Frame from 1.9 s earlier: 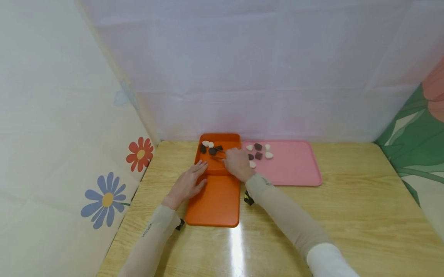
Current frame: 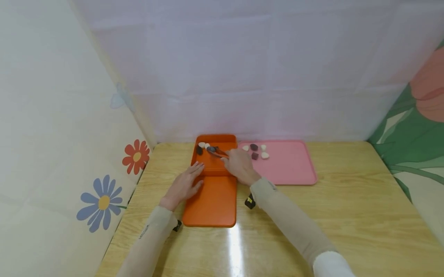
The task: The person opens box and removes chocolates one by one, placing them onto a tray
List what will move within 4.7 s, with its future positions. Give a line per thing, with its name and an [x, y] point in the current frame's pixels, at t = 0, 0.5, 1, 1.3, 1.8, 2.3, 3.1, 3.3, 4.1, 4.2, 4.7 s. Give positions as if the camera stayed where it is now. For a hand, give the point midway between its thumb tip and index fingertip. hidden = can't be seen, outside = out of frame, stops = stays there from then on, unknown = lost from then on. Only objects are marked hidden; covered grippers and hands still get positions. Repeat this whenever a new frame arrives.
metal tongs: [220, 154] [225, 152] [234, 153] [237, 155] [242, 157] [249, 160] [263, 166] [267, 167] stops
round dark chocolate: [210, 149] [215, 147] [223, 147] [226, 148] [230, 150] [236, 152] [251, 158] [255, 159] [256, 162] stops
right hand: [217, 161] [221, 158] [229, 157] [231, 161] [236, 163] [243, 166] [258, 170] [261, 171] [262, 176] stops

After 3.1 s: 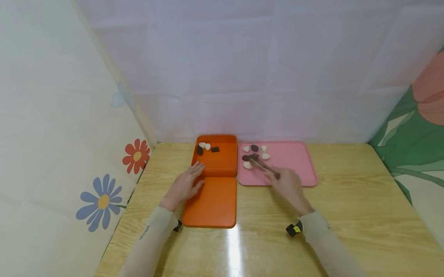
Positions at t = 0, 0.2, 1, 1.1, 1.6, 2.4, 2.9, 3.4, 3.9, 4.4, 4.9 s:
metal tongs: [264, 167] [267, 168] [269, 171] [269, 172] [268, 171] [266, 167] [260, 163] [253, 158] [247, 154] [238, 149] [231, 148]
right hand: [259, 171] [261, 172] [263, 177] [263, 178] [262, 177] [259, 171] [254, 166] [247, 163] [243, 161] [234, 154] [227, 152]

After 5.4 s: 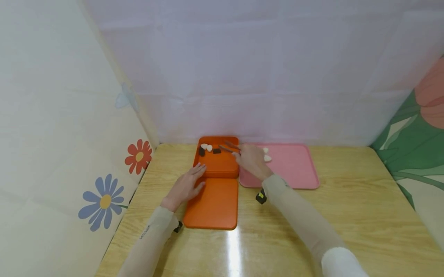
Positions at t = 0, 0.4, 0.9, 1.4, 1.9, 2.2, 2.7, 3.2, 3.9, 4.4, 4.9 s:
metal tongs: [232, 148] [228, 150] [227, 150] [225, 150] [224, 150] [223, 151] [222, 151] [220, 151] [226, 151] [233, 151] [238, 153]
right hand: [227, 153] [225, 154] [226, 158] [223, 157] [223, 156] [221, 155] [221, 156] [221, 157] [225, 157] [230, 156] [235, 160]

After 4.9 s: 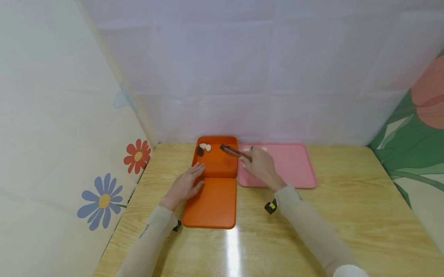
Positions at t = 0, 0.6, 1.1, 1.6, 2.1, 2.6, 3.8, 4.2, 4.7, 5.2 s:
metal tongs: [237, 152] [245, 158] [252, 161] [265, 166] [274, 170] [277, 172] [280, 171] [279, 169] [270, 162] [254, 155]
rectangular dark chocolate: [223, 147] [230, 151] [238, 154] [249, 156] [259, 160] [263, 163] [267, 165] stops
right hand: [234, 159] [240, 163] [248, 166] [260, 170] [271, 174] [273, 177] [275, 175] [275, 173] [265, 167] [252, 164]

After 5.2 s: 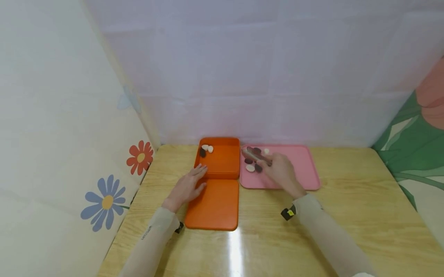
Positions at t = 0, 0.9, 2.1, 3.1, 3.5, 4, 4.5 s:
metal tongs: [257, 156] [240, 151] [230, 144] [221, 148] [218, 151] stops
right hand: [254, 166] [234, 156] [226, 152] [217, 155] [216, 158] stops

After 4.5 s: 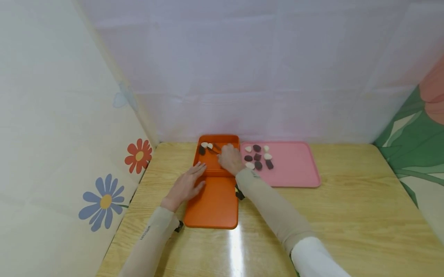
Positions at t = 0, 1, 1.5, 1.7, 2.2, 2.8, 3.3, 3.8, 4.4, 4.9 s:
metal tongs: [217, 150] [219, 148] [220, 146] [221, 147] [227, 146] [239, 146] [249, 147] [263, 147] [277, 149] [286, 151]
oval white chocolate: [210, 145] [212, 143] [212, 142] [213, 141] [217, 139] [228, 139] [238, 139] [251, 139] [266, 140] [275, 142]
right hand: [213, 156] [215, 155] [217, 153] [217, 151] [221, 151] [233, 150] [245, 155] [257, 155] [270, 157] [279, 157]

